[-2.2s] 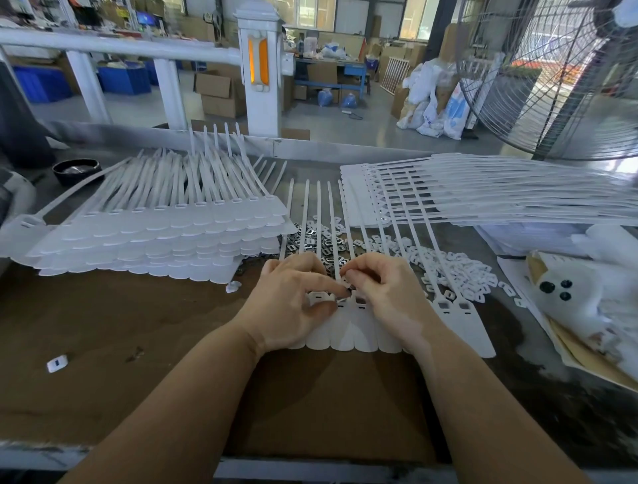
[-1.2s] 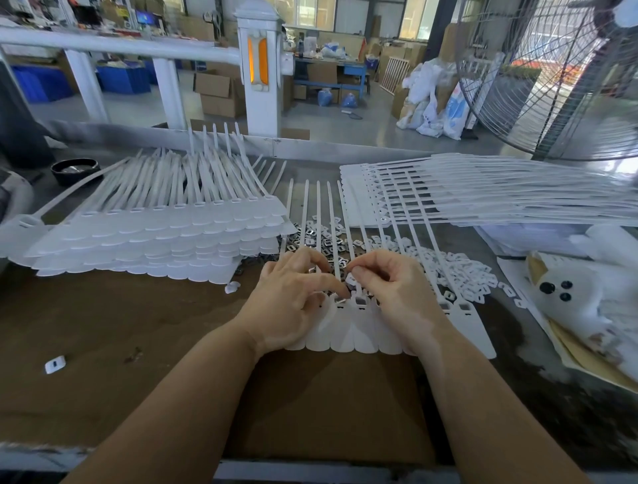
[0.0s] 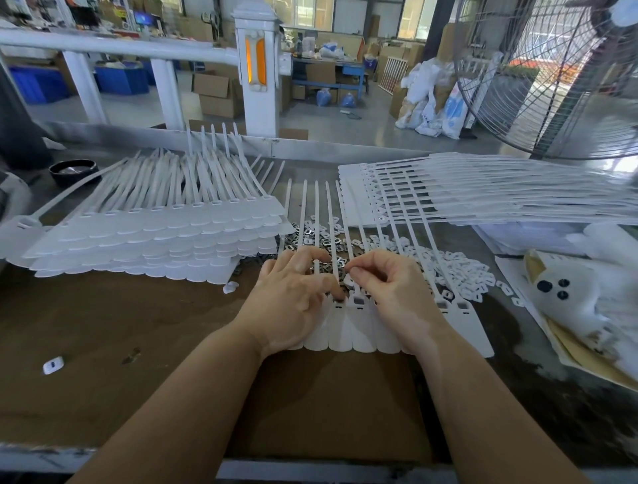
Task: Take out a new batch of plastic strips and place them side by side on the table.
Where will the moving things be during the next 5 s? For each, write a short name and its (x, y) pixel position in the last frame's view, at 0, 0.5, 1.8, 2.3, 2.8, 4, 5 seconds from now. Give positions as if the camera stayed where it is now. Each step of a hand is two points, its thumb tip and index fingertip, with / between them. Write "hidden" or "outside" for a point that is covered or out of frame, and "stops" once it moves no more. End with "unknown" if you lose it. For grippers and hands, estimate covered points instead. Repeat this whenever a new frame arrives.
small white plastic cap: hidden hidden hidden hidden (392, 270) (358, 293) (357, 295)
left hand: (321, 287)/(349, 296) (324, 289)/(347, 298) (316, 282)/(330, 288) stops
right hand: (348, 266)/(342, 265) (348, 266)/(341, 266) (329, 294)/(330, 287) (404, 258)/(392, 251) (382, 263)/(379, 259) (359, 283)/(349, 286) (355, 289)/(348, 292)

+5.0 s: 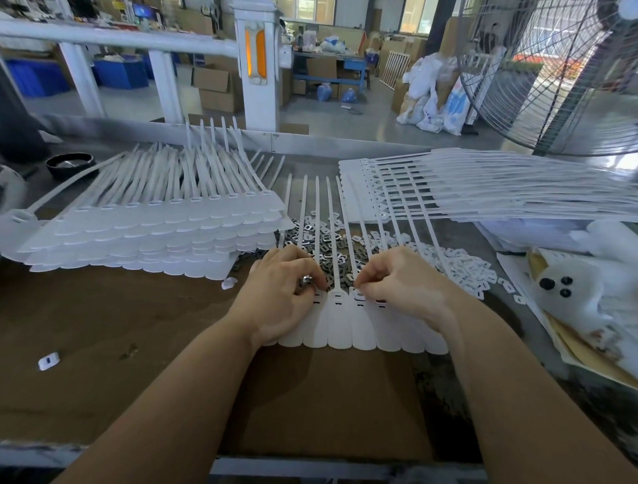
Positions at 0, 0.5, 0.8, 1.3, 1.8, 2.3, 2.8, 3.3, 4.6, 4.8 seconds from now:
small white plastic cap: hidden hidden hidden hidden hidden hidden hidden (390, 268) (377, 294) (376, 295)
left hand: (314, 281)/(330, 285) (315, 280)/(331, 285) (315, 281)/(330, 285) (315, 279)/(331, 285) (315, 282)/(329, 286) (330, 264)/(328, 266) (362, 270)/(355, 265) (360, 272)/(354, 267) stops
right hand: (355, 285)/(348, 289) (353, 288)/(350, 291) (354, 288)/(347, 290) (353, 294)/(352, 291) (395, 262)/(385, 258) (397, 274)/(378, 268) (393, 266)/(385, 263) (397, 259)/(387, 252) (376, 290)/(364, 291) (374, 294)/(364, 291)

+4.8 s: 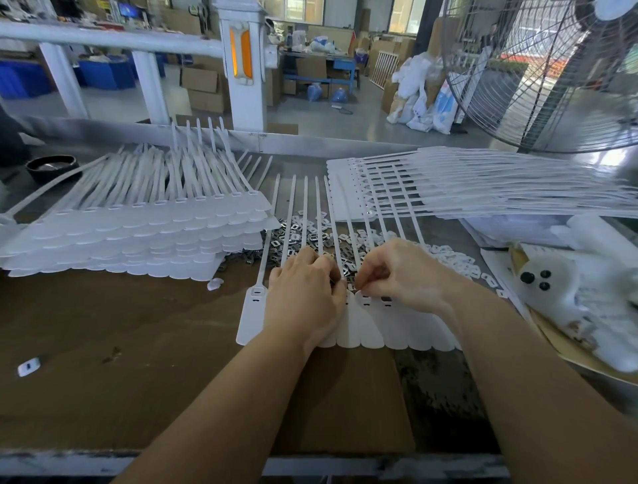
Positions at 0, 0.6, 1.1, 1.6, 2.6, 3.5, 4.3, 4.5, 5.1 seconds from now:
small white plastic cap: hidden hidden hidden (384, 274) (385, 288) (385, 293) stops
right hand: (359, 292)/(349, 289) (394, 258)/(383, 253) (385, 267)/(380, 264) (386, 262)/(376, 260) (392, 278)/(378, 276) (387, 288)/(383, 289) (381, 292)/(381, 282) (390, 277)/(375, 273) (401, 271)/(384, 268)

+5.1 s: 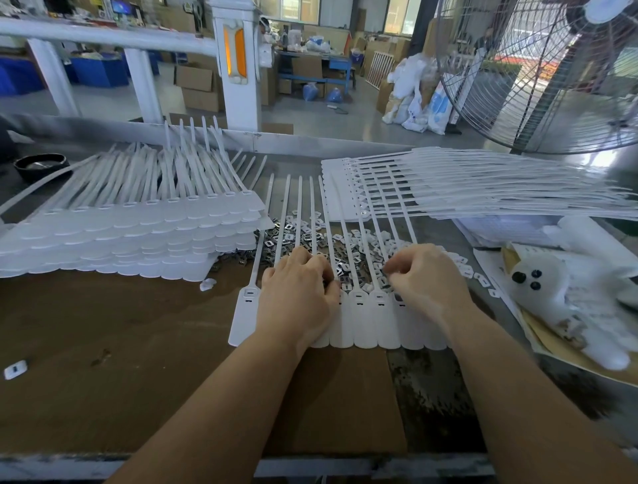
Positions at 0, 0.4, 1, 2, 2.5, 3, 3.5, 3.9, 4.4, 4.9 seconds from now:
small white plastic cap: hidden hidden (403, 271) (398, 292) stops
small white plastic cap: hidden hidden hidden hidden hidden hidden hidden (410, 276) (421, 292) (419, 295)
right hand: (395, 271)/(377, 268) (378, 273)/(378, 272) (399, 265)/(394, 259) (397, 283)/(392, 285) (396, 291)/(393, 292) (408, 273)/(403, 272) (397, 279)/(395, 281) (411, 271)/(400, 267) (422, 284)/(416, 287) (417, 293)/(415, 291)

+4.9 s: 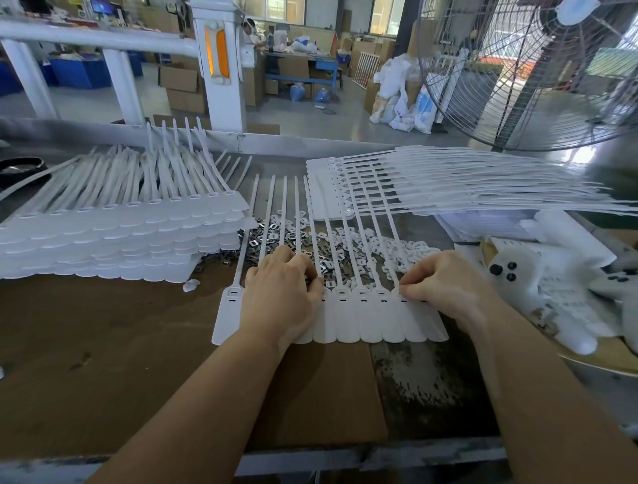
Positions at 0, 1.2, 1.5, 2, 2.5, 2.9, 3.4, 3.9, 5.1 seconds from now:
small white plastic cap: hidden hidden hidden hidden hidden hidden (406, 264) (418, 277) (420, 288)
right hand: (399, 287)/(397, 286) (390, 262)/(376, 257) (389, 255)/(383, 251) (412, 266)/(391, 252) (406, 259)/(398, 257) (406, 252)/(404, 256) (417, 259)/(398, 253) (420, 270)/(413, 270) (417, 293)/(420, 287)

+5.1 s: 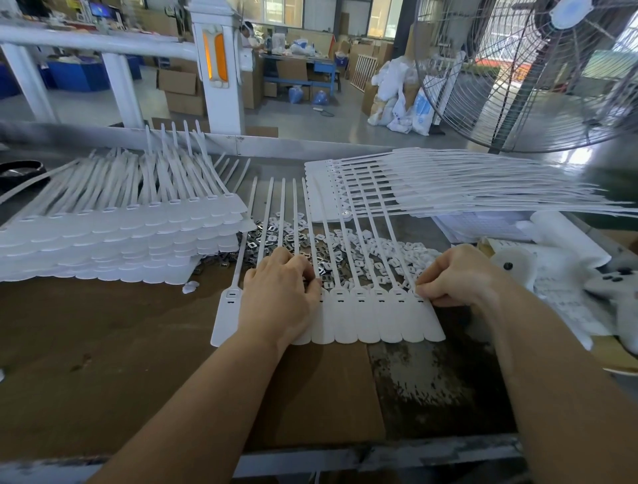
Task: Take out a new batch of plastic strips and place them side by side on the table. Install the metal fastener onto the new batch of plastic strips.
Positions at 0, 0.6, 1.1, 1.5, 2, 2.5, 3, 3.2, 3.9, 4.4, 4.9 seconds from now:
sheet of white plastic seal strips: (128, 205) (128, 205) (128, 205) (128, 205) (128, 205) (126, 203) (127, 203) (127, 199) (146, 193) (235, 222) (269, 256)
left hand: (319, 270)/(313, 267) (319, 270)/(312, 268) (319, 269)/(313, 266) (317, 268)/(315, 269) (251, 228)/(239, 211) (234, 216)/(227, 204) (217, 202)/(208, 197) (216, 196)/(200, 198) (222, 196)/(222, 188) (309, 237)/(310, 232) (342, 284)/(336, 282)
right hand: (414, 294)/(417, 288) (416, 290)/(413, 289) (413, 296)/(418, 286) (407, 275)/(411, 273) (351, 267)/(347, 267) (352, 270)/(349, 270) (352, 271)/(348, 272) (351, 271)/(347, 271) (353, 271)/(348, 271) (383, 244)/(369, 240) (390, 229)/(377, 242)

